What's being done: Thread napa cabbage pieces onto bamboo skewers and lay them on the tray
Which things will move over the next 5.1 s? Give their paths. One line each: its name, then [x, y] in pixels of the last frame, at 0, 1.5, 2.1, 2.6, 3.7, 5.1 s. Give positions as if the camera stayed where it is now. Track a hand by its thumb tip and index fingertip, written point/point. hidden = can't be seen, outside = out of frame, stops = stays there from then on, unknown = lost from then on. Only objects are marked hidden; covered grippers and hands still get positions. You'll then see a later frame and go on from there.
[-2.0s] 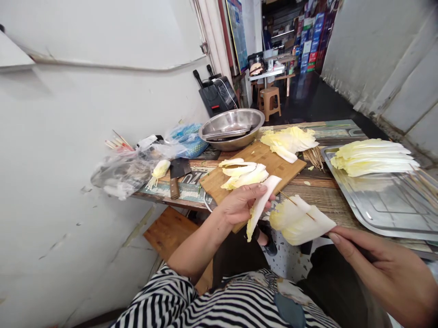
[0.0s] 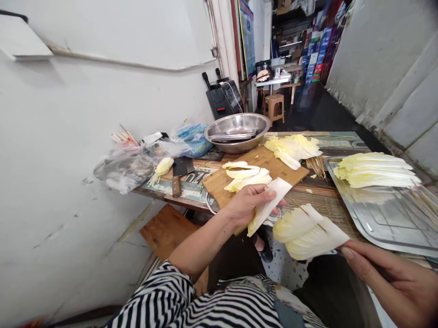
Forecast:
bamboo skewer with napa cabbage leaves: [312, 232] [311, 234] [309, 239] [306, 241] [300, 242] [305, 234]
napa cabbage piece with broad white stem: [269, 205] [269, 204] [271, 206] [274, 208] [275, 217] [282, 213]
left hand: [281, 194]/[278, 198] [281, 193]/[279, 198] [284, 197]/[283, 204] [286, 200]/[288, 211] [291, 206]/[288, 208] [298, 215]/[294, 216]
right hand: [343, 255]/[331, 241] [344, 256]/[333, 245] [342, 254]/[329, 246] [340, 252]/[328, 245] [331, 250]/[318, 244] [330, 248]/[318, 243]

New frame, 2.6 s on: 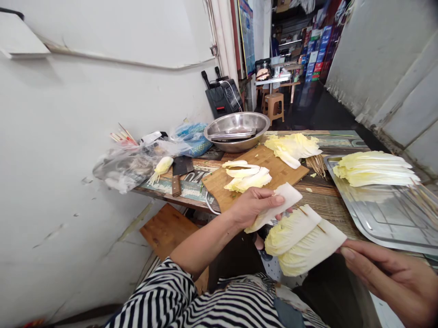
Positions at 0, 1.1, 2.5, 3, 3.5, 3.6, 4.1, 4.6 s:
bamboo skewer with napa cabbage leaves: [306, 240] [300, 240] [305, 233] [310, 223] [315, 214] [316, 212] [299, 182] [300, 182]
napa cabbage piece with broad white stem: [274, 207] [275, 216] [282, 212] [293, 202] [304, 192] [306, 191] [287, 176] [290, 174]
left hand: [287, 199]/[288, 209] [292, 205]/[288, 207] [299, 214]/[294, 215] [259, 172]/[261, 168] [284, 186]/[284, 176] [297, 199]/[296, 190] [272, 202]/[280, 189] [284, 202]/[286, 186]
right hand: [340, 250]/[328, 243] [331, 249]/[319, 242] [330, 247]/[318, 241] unknown

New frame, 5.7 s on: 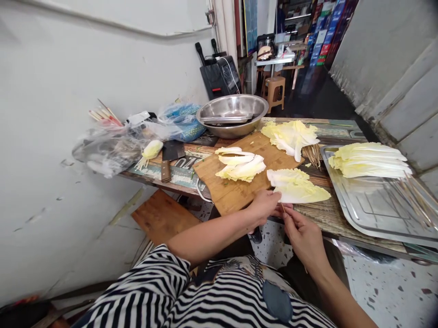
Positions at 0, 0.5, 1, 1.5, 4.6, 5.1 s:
bamboo skewer with napa cabbage leaves: [298, 189] [296, 192] [296, 196] [297, 195] [296, 212] [294, 212]
napa cabbage piece with broad white stem: [286, 177] [285, 177] [285, 180] [287, 177] [287, 193] [285, 194]
narrow napa cabbage piece: [236, 159] [236, 159] [236, 159] [236, 159] [263, 175] [264, 177]
left hand: [280, 197]/[287, 199] [279, 190]/[287, 189] [274, 182]/[284, 186] [279, 188]/[286, 188] [276, 170]/[273, 179] [279, 173]/[273, 184]
right hand: [285, 214]/[276, 207] [288, 222]/[280, 214] [292, 228]/[283, 219] [295, 229]/[287, 218] [319, 225]/[316, 233] [319, 228]/[316, 236]

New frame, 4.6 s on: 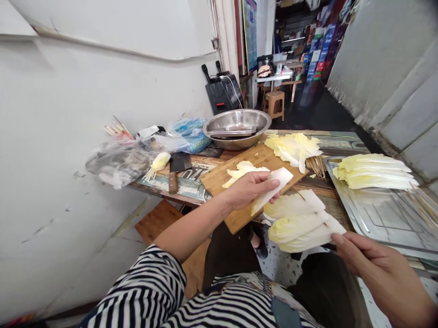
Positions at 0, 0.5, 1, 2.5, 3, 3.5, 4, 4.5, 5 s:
bamboo skewer with napa cabbage leaves: [305, 224] [303, 224] [297, 228] [303, 231] [303, 231] [303, 233] [302, 234] [300, 234] [301, 230]
narrow napa cabbage piece: [272, 189] [274, 191] [272, 193] [276, 194] [276, 193] [274, 194] [278, 197] [282, 196] [289, 196]
left hand: [285, 183]/[281, 192] [288, 187]/[281, 196] [290, 188]/[281, 198] [292, 186]/[285, 197] [292, 185]/[285, 197] [292, 188]/[284, 197] [297, 195]/[283, 203] [302, 193]/[293, 195] [304, 201]/[306, 187]
right hand: [330, 238]/[327, 247] [330, 241]/[327, 250] [330, 239]/[336, 261] [332, 245]/[333, 262] [334, 244]/[336, 267] [334, 245]/[338, 268] unknown

